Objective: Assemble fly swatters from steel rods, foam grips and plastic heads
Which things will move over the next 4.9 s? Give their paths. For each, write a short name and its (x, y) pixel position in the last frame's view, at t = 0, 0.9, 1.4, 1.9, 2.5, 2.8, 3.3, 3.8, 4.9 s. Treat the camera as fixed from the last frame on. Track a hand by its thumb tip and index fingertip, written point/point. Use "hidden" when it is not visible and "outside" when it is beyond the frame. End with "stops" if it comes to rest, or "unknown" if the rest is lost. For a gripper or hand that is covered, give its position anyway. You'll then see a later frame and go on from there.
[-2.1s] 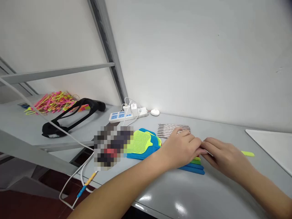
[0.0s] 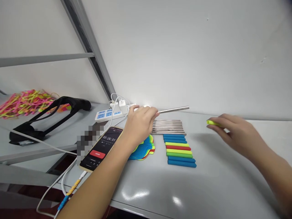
lime green foam grip: (219, 125) (181, 169) (184, 179) (189, 176) stops
telescopic steel rod: (168, 110) (174, 121) (169, 120) (162, 114) (164, 119) stops
left hand: (155, 113)/(156, 115) (165, 123)/(165, 123) (162, 122)/(162, 124) (161, 114)/(160, 111) (171, 117)/(170, 113) (175, 124)/(175, 115) (215, 203)/(208, 161) (212, 205)/(204, 156) (206, 193)/(197, 152)
right hand: (213, 126)/(210, 124) (179, 167)/(183, 172) (180, 182)/(180, 165) (185, 187)/(179, 162) (183, 192)/(172, 157) (183, 159)/(178, 134) (201, 111)/(193, 109) (196, 107)/(185, 108) (191, 108)/(180, 109)

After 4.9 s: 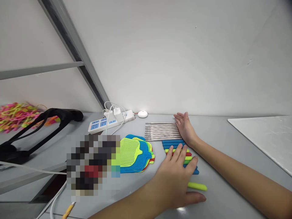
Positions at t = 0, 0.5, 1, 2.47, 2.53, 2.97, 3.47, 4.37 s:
lime green foam grip: (193, 186) (191, 182) (208, 194) (197, 180) (198, 178) (204, 162) (190, 151) (194, 168)
telescopic steel rod: (160, 123) (160, 123) (160, 123) (159, 116) (165, 114) (219, 138) (231, 139) (221, 153)
left hand: (213, 204)/(199, 158) (203, 191)/(195, 165) (216, 200)/(205, 189) (217, 199)/(212, 194) (218, 198)/(212, 193) (192, 168)/(199, 161) (181, 156)/(185, 151) (195, 173)/(200, 162)
right hand: (187, 112)/(177, 113) (193, 122)/(189, 123) (190, 139)/(187, 137) (156, 118)/(156, 118) (161, 116)/(160, 115) (227, 130)/(226, 133) (248, 128)/(245, 129) (225, 147)/(220, 150)

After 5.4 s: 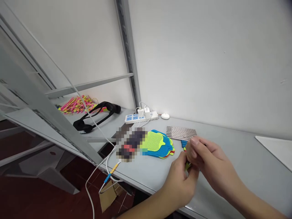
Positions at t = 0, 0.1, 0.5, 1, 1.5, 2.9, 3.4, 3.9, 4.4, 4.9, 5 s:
lime green foam grip: (188, 165) (183, 169) (182, 169) (180, 168) (163, 162) (172, 171) (174, 172) (175, 172) (175, 174) (175, 173) (173, 169)
telescopic steel rod: (191, 153) (188, 156) (179, 153) (169, 150) (161, 147) (184, 159) (187, 160) (189, 161) (189, 165) (190, 165) (189, 162)
lime green plastic swatter head: (153, 141) (153, 141) (153, 141) (153, 141) (152, 141) (217, 138) (214, 137) (218, 143) (221, 149) (227, 154) (229, 153)
left hand: (199, 164)/(199, 163) (195, 168)/(192, 160) (184, 172)/(186, 169) (186, 171)/(188, 166) (169, 157)/(170, 164) (183, 166)/(178, 176) (185, 168)/(182, 177) (187, 169)/(186, 178) (187, 171)/(190, 172) (183, 170)/(184, 169) (183, 168)/(182, 167)
right hand: (192, 139)/(198, 157) (188, 138)/(194, 158) (177, 140)/(184, 157) (178, 140)/(182, 156) (157, 133)/(152, 136) (221, 146)/(215, 148) (214, 149)/(210, 168) (214, 152)/(208, 165) (212, 158)/(214, 173) (206, 158)/(215, 180) (207, 157)/(214, 179)

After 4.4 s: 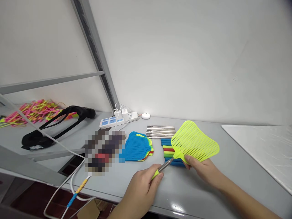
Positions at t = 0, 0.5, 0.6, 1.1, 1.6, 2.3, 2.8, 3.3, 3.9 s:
lime green foam grip: (151, 179) (151, 177) (149, 173) (155, 182) (143, 198) (123, 177) (137, 187) stops
telescopic steel rod: (165, 165) (166, 166) (165, 163) (175, 173) (177, 202) (174, 181) (200, 201) (197, 195) (200, 198)
lime green plastic swatter head: (194, 143) (198, 146) (199, 146) (221, 160) outside (256, 206) outside outside outside
left hand: (162, 173)/(166, 173) (159, 173)/(161, 171) (159, 170)/(160, 169) (166, 179)/(168, 171) (179, 203)/(186, 194) (159, 181)/(164, 178) (172, 191)/(177, 192) (178, 190)/(179, 189) (182, 192)/(180, 188)
right hand: (184, 154)/(187, 169) (179, 155)/(188, 176) (179, 154)/(187, 175) (187, 160)/(189, 175) (193, 198)/(188, 208) (202, 180)/(202, 193) (215, 193)/(214, 213) (204, 187)/(202, 208) (197, 193)/(199, 208)

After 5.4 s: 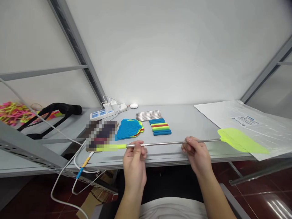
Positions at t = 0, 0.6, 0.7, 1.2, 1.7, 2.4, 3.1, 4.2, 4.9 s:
lime green foam grip: (112, 147) (83, 153) (86, 152) (118, 154) (99, 152) (73, 151) (72, 145) (122, 139) (126, 148)
telescopic steel rod: (172, 143) (174, 145) (178, 145) (211, 151) (200, 146) (172, 150) (155, 146) (214, 148) (219, 144)
lime green plastic swatter head: (242, 141) (274, 140) (275, 137) (279, 133) (283, 129) outside (286, 144) outside hidden
left hand: (141, 144)/(144, 144) (109, 145)/(117, 147) (112, 146)/(119, 147) (140, 151)/(147, 150) (123, 149)/(131, 145) (144, 147)/(152, 147) (121, 142)/(129, 143) (141, 138)/(148, 139) (125, 142)/(132, 144)
right hand: (185, 139)/(190, 153) (218, 137)/(225, 150) (220, 136)/(226, 148) (185, 143)/(188, 159) (195, 139)/(202, 154) (190, 143)/(196, 160) (215, 137)/(222, 155) (201, 140)/(204, 155) (210, 137)/(215, 152)

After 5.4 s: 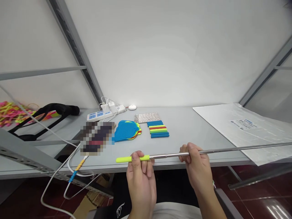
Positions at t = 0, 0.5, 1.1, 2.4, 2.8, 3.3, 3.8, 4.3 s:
lime green foam grip: (133, 159) (111, 154) (104, 152) (127, 150) (107, 152) (110, 152) (109, 155) (126, 155)
telescopic steel rod: (221, 150) (202, 151) (186, 146) (171, 150) (152, 150) (155, 144) (155, 147) (169, 141)
lime green plastic swatter head: hidden outside (280, 138) (237, 152) (211, 147) (212, 136) (212, 137) (225, 123)
left hand: (133, 153)/(142, 155) (111, 148)/(120, 150) (101, 147)/(110, 149) (125, 143)/(132, 147) (109, 147)/(117, 150) (111, 146)/(120, 149) (113, 146)/(116, 149) (118, 141)/(122, 145)
right hand: (188, 144)/(192, 161) (196, 145)/(197, 161) (211, 136)/(211, 152) (207, 137)/(193, 124) (194, 143)/(177, 127) (213, 134)/(198, 124) (205, 136)/(205, 129) (210, 126)/(207, 125)

